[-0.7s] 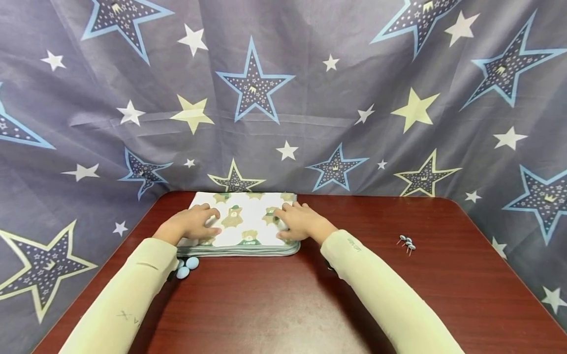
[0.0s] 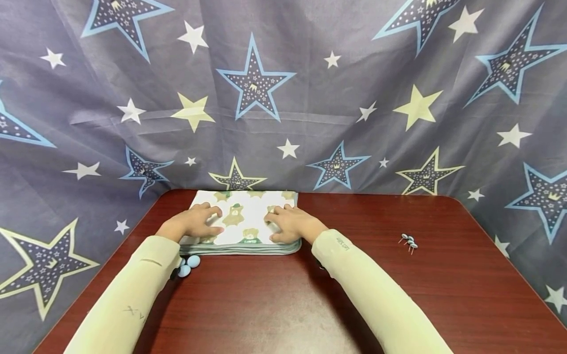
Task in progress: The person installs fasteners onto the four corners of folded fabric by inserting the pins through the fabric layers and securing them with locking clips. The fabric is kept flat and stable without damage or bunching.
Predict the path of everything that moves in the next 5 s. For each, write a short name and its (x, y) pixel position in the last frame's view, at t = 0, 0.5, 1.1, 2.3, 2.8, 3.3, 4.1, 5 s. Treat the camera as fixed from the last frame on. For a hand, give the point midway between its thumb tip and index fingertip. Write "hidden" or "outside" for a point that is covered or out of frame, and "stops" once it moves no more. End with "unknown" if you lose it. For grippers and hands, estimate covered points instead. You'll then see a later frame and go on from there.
folded bear-print fabric: (239, 221) (240, 222) (246, 221) (267, 222) (278, 222) (288, 223) (301, 225) (315, 226)
left hand: (216, 223) (217, 224) (222, 223) (242, 223) (251, 223) (261, 224) (273, 226) (288, 227)
right hand: (261, 229) (262, 229) (267, 230) (288, 230) (297, 231) (309, 232) (323, 234) (340, 236)

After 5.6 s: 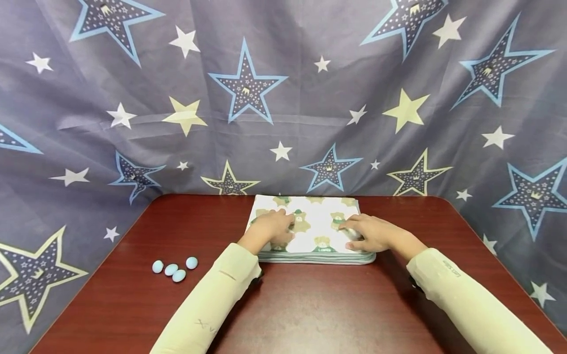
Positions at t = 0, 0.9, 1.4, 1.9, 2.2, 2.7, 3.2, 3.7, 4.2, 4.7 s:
blue-headed fastener pin: (396, 237) (396, 237) (396, 237) (393, 236) (386, 233) (379, 226) (373, 226) (362, 223) (347, 229) (332, 232)
left hand: (286, 231) (315, 248) (317, 251) (316, 249) (317, 250) (319, 246) (317, 244) (317, 237) (315, 230) (314, 224)
right hand: (335, 234) (379, 224) (384, 234) (382, 237) (378, 232) (370, 227) (362, 228) (352, 224) (337, 230) (326, 235)

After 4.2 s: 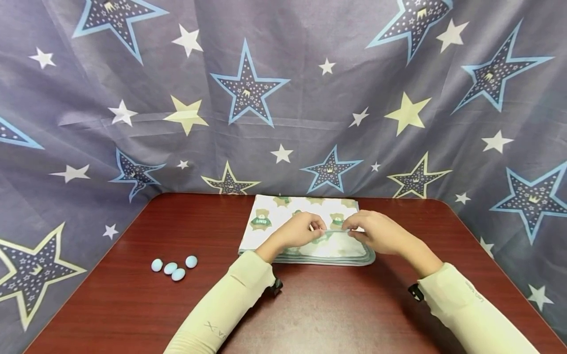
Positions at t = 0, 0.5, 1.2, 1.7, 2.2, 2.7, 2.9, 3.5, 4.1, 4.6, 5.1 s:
blue-headed fastener pin: (348, 231) (334, 233) (332, 233) (332, 229) (328, 225) (328, 224) (328, 224) (329, 223) hidden hidden hidden
left hand: (316, 232) (315, 226) (315, 222) (315, 223) (315, 224) (316, 224) (315, 223) (316, 224) (316, 224) (304, 223) (268, 232)
right hand: (338, 232) (327, 236) (325, 235) (323, 229) stops

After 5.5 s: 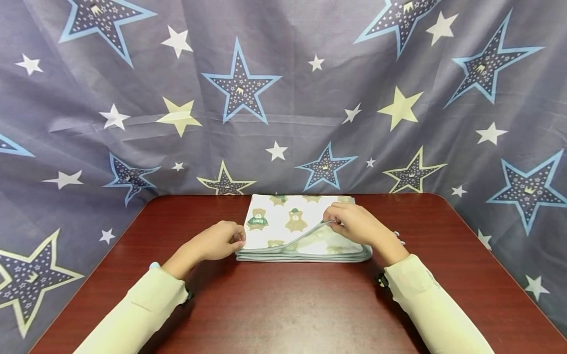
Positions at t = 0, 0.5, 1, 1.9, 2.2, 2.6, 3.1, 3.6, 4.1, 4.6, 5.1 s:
round light-blue locking clip: hidden hidden (189, 263) (195, 255) (207, 244) (220, 223) (247, 210) (273, 205) (297, 205) (311, 204) (317, 206)
left hand: (237, 242) (206, 256) (191, 265) (191, 257) (203, 244) (219, 223) (247, 212) (272, 206) (294, 202) (307, 202) (311, 204)

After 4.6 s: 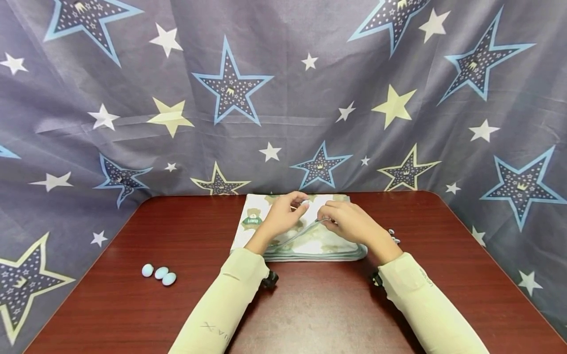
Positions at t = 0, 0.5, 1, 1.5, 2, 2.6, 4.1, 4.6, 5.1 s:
round light-blue locking clip: (306, 204) (311, 206) (313, 207) (313, 207) (315, 210) (315, 214) hidden hidden hidden
left hand: (301, 201) (305, 203) (307, 206) (306, 206) (309, 209) (304, 211) (303, 201) (273, 205) (271, 213)
right hand: (315, 221) (315, 221) (314, 221) (313, 217) (314, 218) (314, 218) (351, 209) (361, 215) (380, 227)

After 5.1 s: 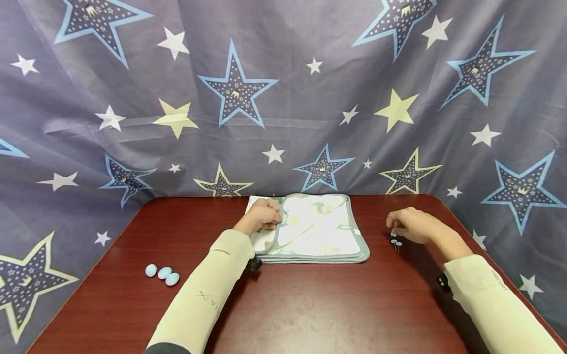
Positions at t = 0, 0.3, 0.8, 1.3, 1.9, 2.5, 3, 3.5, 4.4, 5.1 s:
blue-headed fastener pin: (393, 234) (393, 234) (391, 234) (388, 233) (389, 232) (389, 233) (388, 236) (392, 237) (365, 222) (334, 228)
left hand: (274, 215) (272, 215) (303, 234) (314, 256) (312, 249) (317, 245) (317, 240) (315, 234) (310, 222) (306, 214)
right hand: (383, 229) (384, 233) (383, 235) (380, 234) (381, 235) (382, 234) (380, 240) (384, 237) (358, 223) (328, 230)

